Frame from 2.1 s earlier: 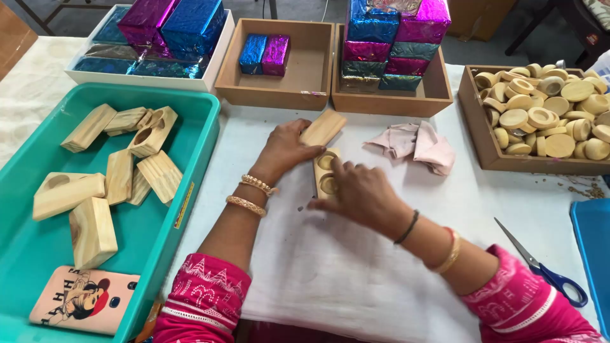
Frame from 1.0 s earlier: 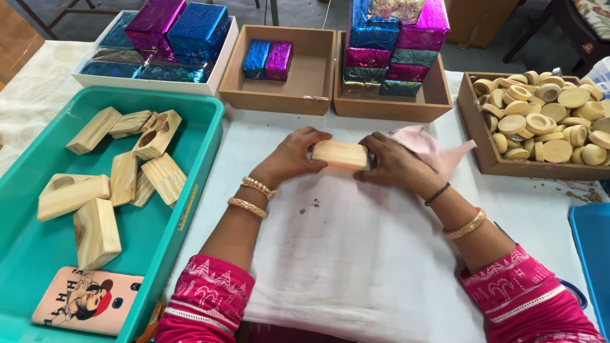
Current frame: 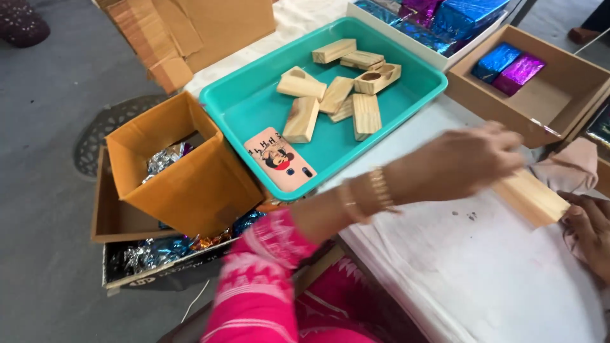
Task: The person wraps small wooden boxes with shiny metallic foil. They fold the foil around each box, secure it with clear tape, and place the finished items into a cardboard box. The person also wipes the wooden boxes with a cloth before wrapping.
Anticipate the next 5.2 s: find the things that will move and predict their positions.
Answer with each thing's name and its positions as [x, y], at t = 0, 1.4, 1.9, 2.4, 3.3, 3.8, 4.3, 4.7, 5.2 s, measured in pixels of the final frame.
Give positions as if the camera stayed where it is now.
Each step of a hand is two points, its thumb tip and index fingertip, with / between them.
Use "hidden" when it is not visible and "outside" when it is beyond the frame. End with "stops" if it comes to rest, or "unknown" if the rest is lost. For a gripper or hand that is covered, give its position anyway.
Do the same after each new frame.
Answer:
pale pink cloth: [572, 170] [572, 170] [572, 170] [609, 184] outside stops
magenta and silver foil sheet: hidden [166, 159] [159, 107] [349, 97] [584, 203] [579, 209] outside outside outside
left hand: [490, 170]/[503, 163] [167, 145]/[165, 142] [127, 76]/[128, 80] [327, 56]/[330, 59] [577, 182]/[581, 164] [590, 177]/[582, 160] [592, 212]/[591, 196] outside/[609, 228] [609, 221]/outside

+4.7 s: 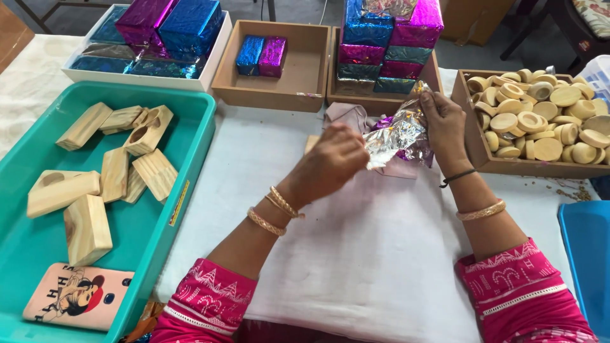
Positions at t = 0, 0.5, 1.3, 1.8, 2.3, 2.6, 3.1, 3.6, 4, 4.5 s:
magenta and silver foil sheet: [396, 136] [381, 157] [356, 166] [354, 166] [349, 162] [351, 164] [345, 171] stops
left hand: [368, 161]/[363, 162] [363, 153]/[357, 129] [341, 156]/[336, 132] [332, 157]/[326, 135] [323, 127]/[318, 130] [332, 137]/[325, 123] [336, 138]/[332, 136] [340, 140]/[338, 136] [340, 143]/[339, 137] [343, 140]/[340, 131]
right hand: [423, 94]/[417, 97] [404, 99]/[395, 110] [359, 145]/[357, 137] [361, 136]/[365, 129] [361, 138]/[365, 134] [362, 135]/[363, 132] [349, 149]/[354, 144] [349, 146]/[354, 140] [351, 151]/[353, 144] [349, 155]/[354, 145]

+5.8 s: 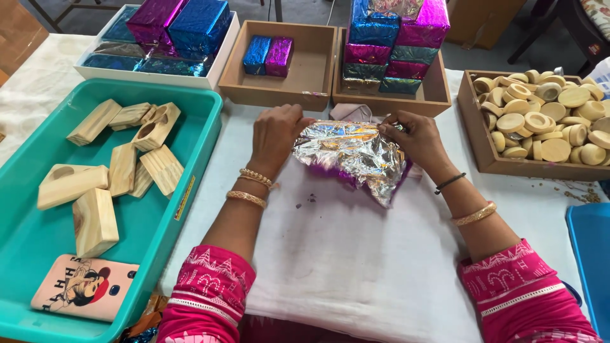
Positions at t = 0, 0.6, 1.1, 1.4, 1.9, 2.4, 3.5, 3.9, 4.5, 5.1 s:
magenta and silver foil sheet: [351, 155] [363, 156] [365, 156] [362, 150] [344, 128] [344, 129] [350, 142] [356, 134] [354, 145] [344, 130]
left hand: [314, 118]/[298, 120] [322, 150]/[337, 131] [349, 172]/[352, 158] [340, 162]/[336, 150] [330, 136]/[324, 129] [322, 126]/[315, 124] [326, 128]/[326, 121] [346, 145]/[346, 134] [340, 138]/[334, 133] [309, 104]/[295, 110]
right hand: [380, 128]/[383, 127] [386, 130]/[390, 118] [363, 158]/[364, 141] [361, 171]/[363, 152] [376, 141]/[372, 139] [380, 140]/[379, 140] [360, 146]/[360, 140] [363, 145]/[366, 139] [366, 136]/[366, 137] [396, 128]/[387, 122]

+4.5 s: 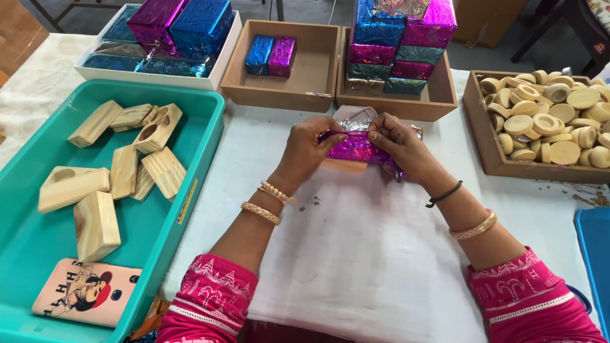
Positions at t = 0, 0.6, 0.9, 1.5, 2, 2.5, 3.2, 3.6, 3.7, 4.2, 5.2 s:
plain-faced wooden block (box lid): [345, 161] [345, 161] [345, 161] [345, 161] [345, 161] [345, 161] [389, 130] [408, 117] [415, 96] [350, 137] [345, 164]
wooden block with two round holes (box base): [343, 168] [343, 168] [343, 168] [343, 168] [343, 168] [343, 168] [385, 143] [402, 133] [405, 111] [345, 148] [343, 179]
pale pink cloth: [389, 171] [389, 171] [389, 171] [389, 171] [389, 171] [402, 143] [433, 149] stops
magenta and silver foil sheet: [358, 144] [348, 129] [351, 146] [356, 170] [353, 205] [322, 141] [339, 160] [346, 173] [344, 176] [350, 181] [348, 186]
left hand: [344, 136]/[338, 132] [312, 102]/[298, 108] [300, 95]/[295, 102] [314, 113]/[310, 103] [356, 187]/[364, 172] [309, 133]/[315, 100] [327, 158]/[328, 117] [333, 174]/[337, 128] [334, 175]/[340, 129] [336, 176]/[337, 132] [328, 151]/[327, 111]
right hand: [370, 134]/[370, 135] [400, 126]/[391, 120] [405, 109]/[405, 105] [396, 120]/[403, 115] [380, 137]/[384, 130] [407, 153]/[399, 144] [365, 168]/[360, 161] [404, 147]/[408, 120] [410, 129]/[420, 100] [353, 162]/[365, 137] [352, 186]/[355, 156]

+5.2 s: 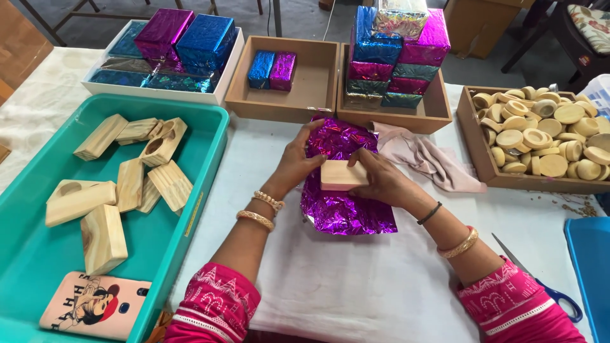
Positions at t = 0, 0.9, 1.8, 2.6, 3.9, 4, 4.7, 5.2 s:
magenta and silver foil sheet: [346, 193] [348, 183] [351, 187] [345, 180] [345, 191] [344, 189] [347, 187] [346, 183]
left hand: [327, 159]/[325, 121] [321, 174]/[331, 169] [349, 188]/[346, 157] [335, 190]/[331, 164] [310, 179]/[311, 167] [317, 173]/[321, 160] [331, 186]/[340, 173] [332, 188]/[338, 175]
right hand: [351, 194]/[353, 165] [375, 168]/[373, 155] [380, 194]/[381, 186] [357, 187]/[349, 159] [361, 190]/[352, 161] [361, 190]/[351, 161] [366, 192]/[359, 163] [367, 240]/[360, 198]

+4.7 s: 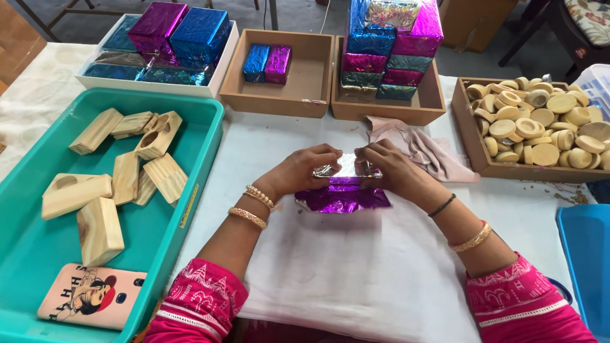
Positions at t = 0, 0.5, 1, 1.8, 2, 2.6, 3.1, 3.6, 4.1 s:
magenta and silver foil sheet: [344, 181] [343, 177] [341, 172] [341, 169] [340, 167] [338, 163] [344, 164] stops
left hand: [328, 180]/[336, 167] [329, 182]/[335, 169] [325, 177]/[339, 166] [325, 195]/[326, 172] [322, 162]/[312, 162] [313, 147]/[300, 134] [332, 166]/[325, 147] [333, 153]/[323, 144] [321, 148]/[328, 150]
right hand: [363, 186]/[356, 156] [364, 233]/[357, 191] [364, 173]/[364, 162] [361, 161]/[377, 159] [363, 162]/[377, 157] [363, 161]/[376, 156] [365, 160]/[376, 154] [366, 158]/[376, 156] [379, 153]/[369, 154]

